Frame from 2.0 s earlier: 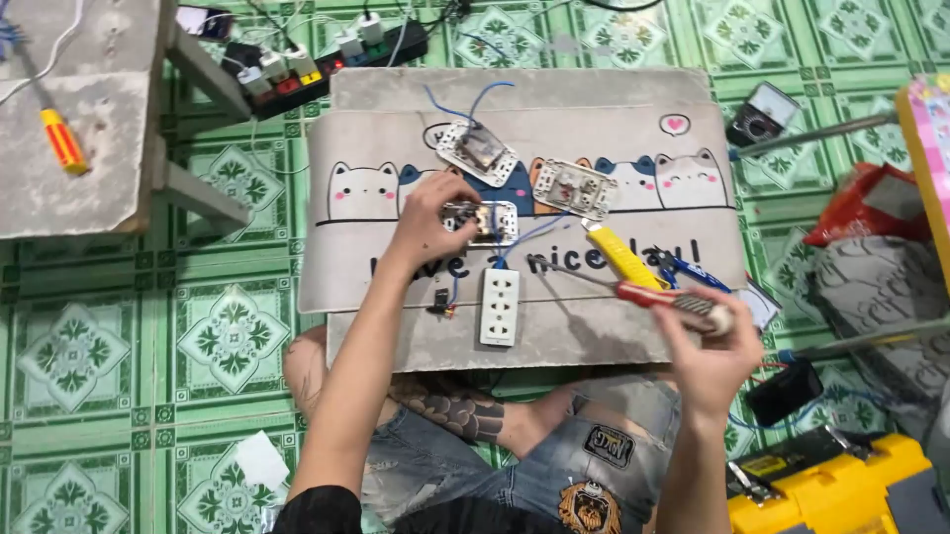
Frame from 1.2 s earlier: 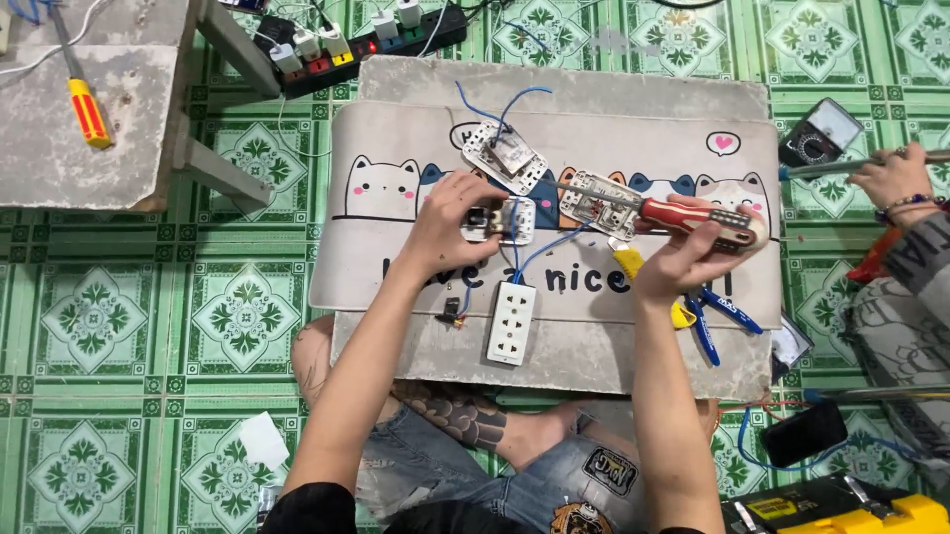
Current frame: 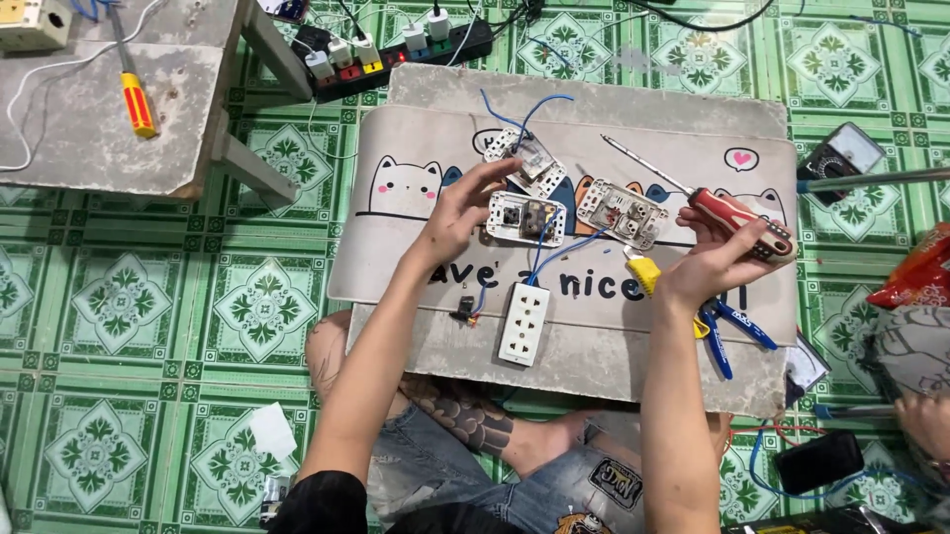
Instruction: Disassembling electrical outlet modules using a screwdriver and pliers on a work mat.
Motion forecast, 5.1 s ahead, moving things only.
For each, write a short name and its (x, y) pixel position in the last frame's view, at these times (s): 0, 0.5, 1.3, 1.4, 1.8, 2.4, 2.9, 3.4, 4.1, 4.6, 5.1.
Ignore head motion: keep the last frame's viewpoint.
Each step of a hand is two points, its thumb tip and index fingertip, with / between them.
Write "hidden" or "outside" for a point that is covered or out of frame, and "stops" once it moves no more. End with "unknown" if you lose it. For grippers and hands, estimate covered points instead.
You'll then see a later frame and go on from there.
white outlet module with dark block: (525, 220) (525, 220) (533, 229) (533, 233) (535, 234) stops
left hand: (482, 211)/(516, 161) (503, 246)/(509, 193) (505, 234)/(510, 194) (509, 229)/(508, 202) (513, 218)/(515, 207) (522, 238)/(543, 221) (510, 223)/(529, 226) (520, 225)/(525, 229) (524, 234)/(527, 234) (518, 222)/(525, 231) (515, 216)/(523, 222)

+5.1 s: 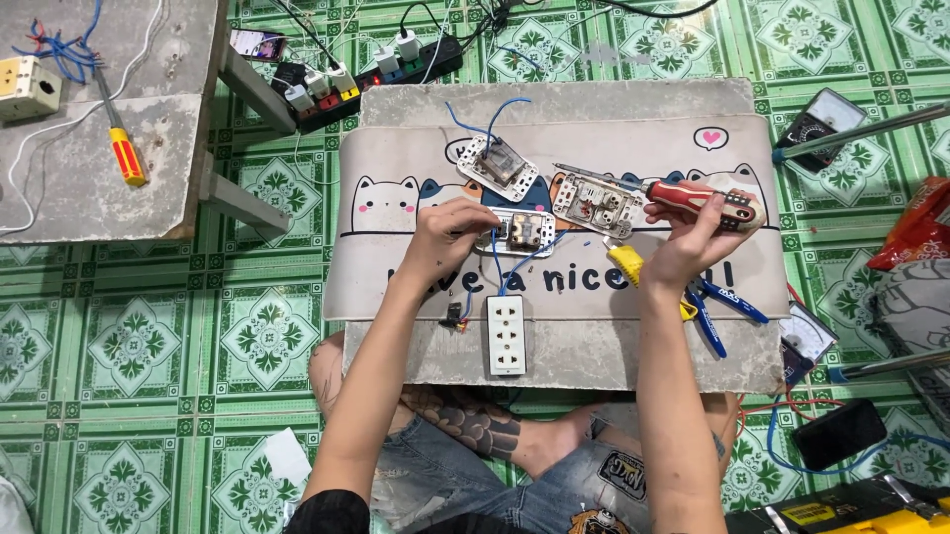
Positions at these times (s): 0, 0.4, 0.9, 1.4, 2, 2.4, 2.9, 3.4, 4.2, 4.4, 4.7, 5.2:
red-handled screwdriver: (668, 193) (668, 192) (664, 193) (638, 188) (625, 190) stops
left hand: (490, 220)/(498, 224) (491, 220)/(500, 224) (493, 223)/(498, 230) (491, 216)/(500, 219) (490, 229)/(492, 201) (498, 237)/(503, 211) (502, 238)/(510, 222) (509, 242)/(508, 242) (506, 239)/(508, 236) (504, 241)/(506, 239) (498, 241)/(500, 234) (491, 226)/(498, 229)
right hand: (723, 200)/(735, 195) (721, 199)/(735, 195) (718, 199)/(732, 193) (686, 184)/(704, 187) (531, 237)/(514, 234) (508, 242)/(505, 245) (510, 237)/(507, 236) (510, 240)/(515, 238) (508, 241)/(508, 246) (509, 238)/(510, 245) (510, 236)/(510, 235) (509, 243)/(510, 236)

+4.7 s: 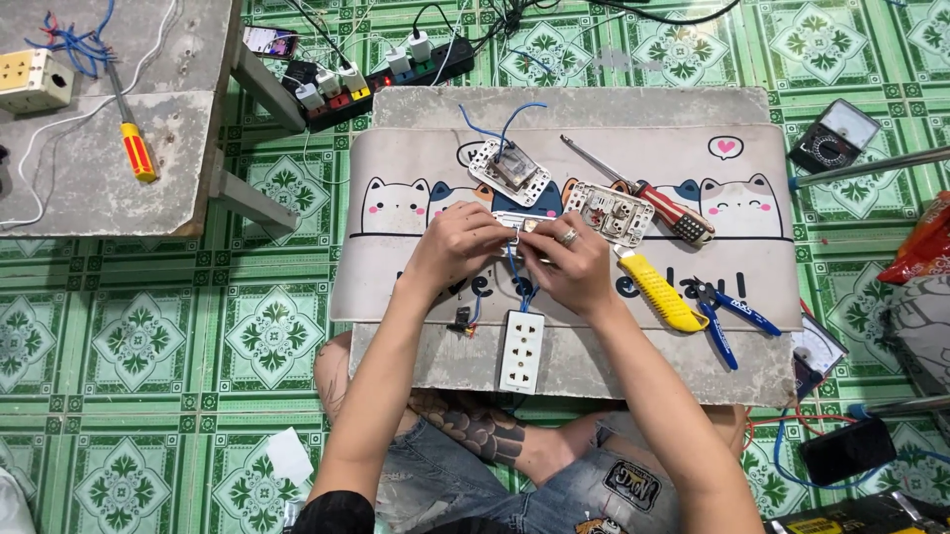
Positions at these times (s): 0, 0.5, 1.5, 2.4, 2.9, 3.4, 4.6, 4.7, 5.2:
right hand: (522, 240)/(522, 238) (520, 247)/(522, 239) (517, 251)/(518, 235) (518, 260)/(523, 222) (516, 256)/(520, 221) (555, 258)/(552, 223) (646, 244)/(642, 244) (636, 234)/(629, 236) (616, 178)/(618, 165)

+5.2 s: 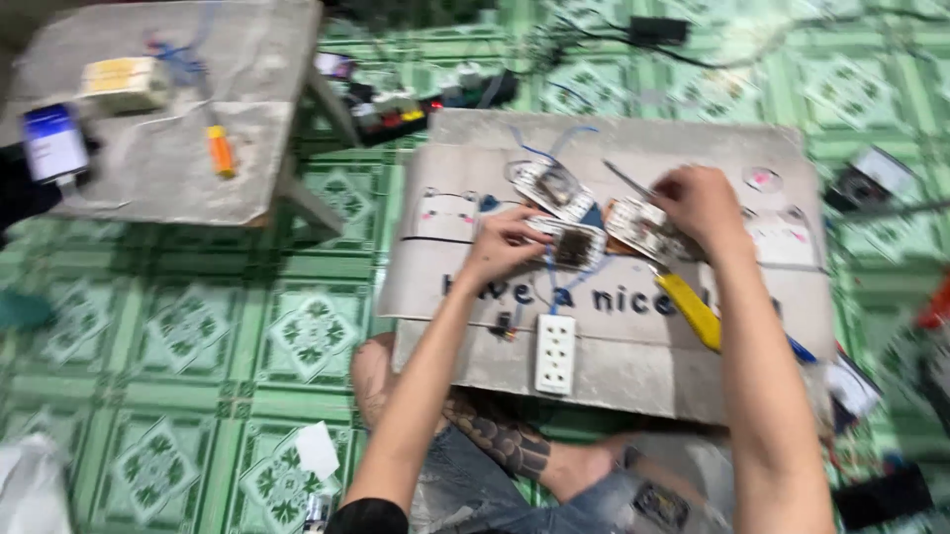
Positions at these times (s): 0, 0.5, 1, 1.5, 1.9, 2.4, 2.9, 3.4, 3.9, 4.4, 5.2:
left hand: (544, 247)/(549, 235) (544, 247)/(550, 233) (545, 249)/(553, 237) (549, 251)/(555, 245) (544, 250)/(555, 244) (550, 247)/(551, 246) (558, 256)/(561, 250) (553, 261)/(562, 255) (552, 263)/(558, 255) stops
right hand: (654, 201)/(657, 189) (632, 285)/(629, 278) (612, 271)/(614, 263) (616, 263)/(614, 262) (563, 270)/(562, 271) (556, 264)/(557, 268) (560, 267)/(559, 267) (564, 271)/(561, 269) (559, 265)/(562, 264) stops

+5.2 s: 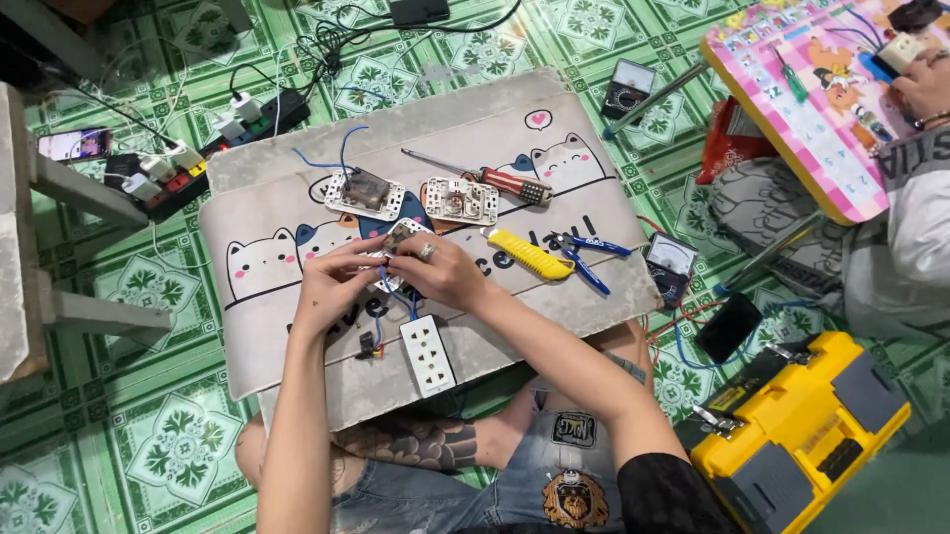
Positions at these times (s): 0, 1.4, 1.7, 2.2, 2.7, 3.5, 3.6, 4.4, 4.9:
red-handled screwdriver: (487, 177) (487, 177) (487, 177) (487, 177) (487, 177) (487, 177) (487, 177) (510, 169) (487, 318)
right hand: (389, 263)/(392, 262) (391, 261)/(394, 259) (396, 274)/(398, 267) (397, 267)/(399, 267) (402, 268)/(398, 260) (404, 272)/(397, 260) (413, 265)/(402, 252) (527, 193)/(519, 165) (493, 344)/(482, 313)

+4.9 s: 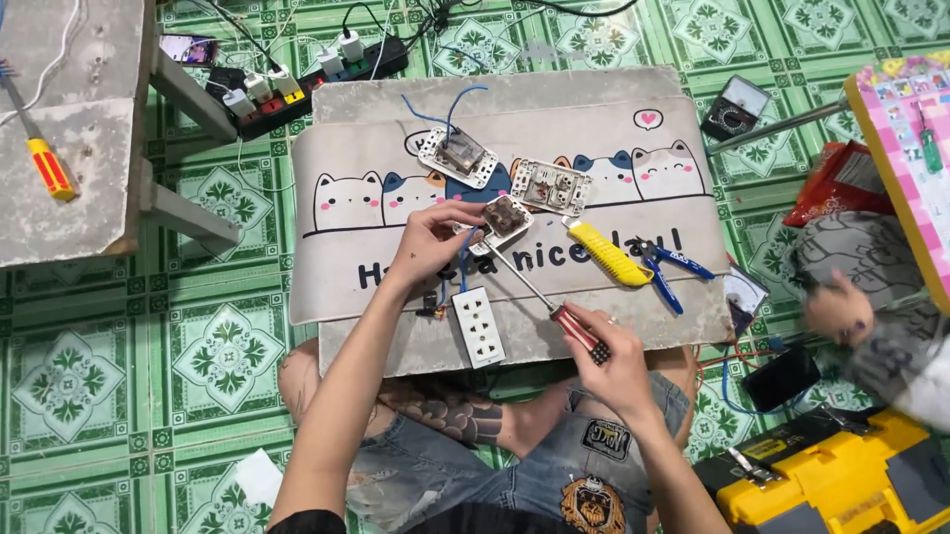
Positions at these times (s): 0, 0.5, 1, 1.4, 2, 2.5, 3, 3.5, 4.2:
red-handled screwdriver: (558, 311) (561, 311) (558, 310) (557, 312) (563, 310) (562, 311) (596, 292) (594, 294) (614, 297)
right hand: (559, 338)/(557, 305) (562, 333)/(559, 301) (560, 335)/(557, 303) (560, 334)/(557, 303) (575, 334)/(571, 305) (568, 335)/(563, 305) (600, 320)/(602, 289) (595, 318)/(601, 289) (596, 316)/(610, 290)

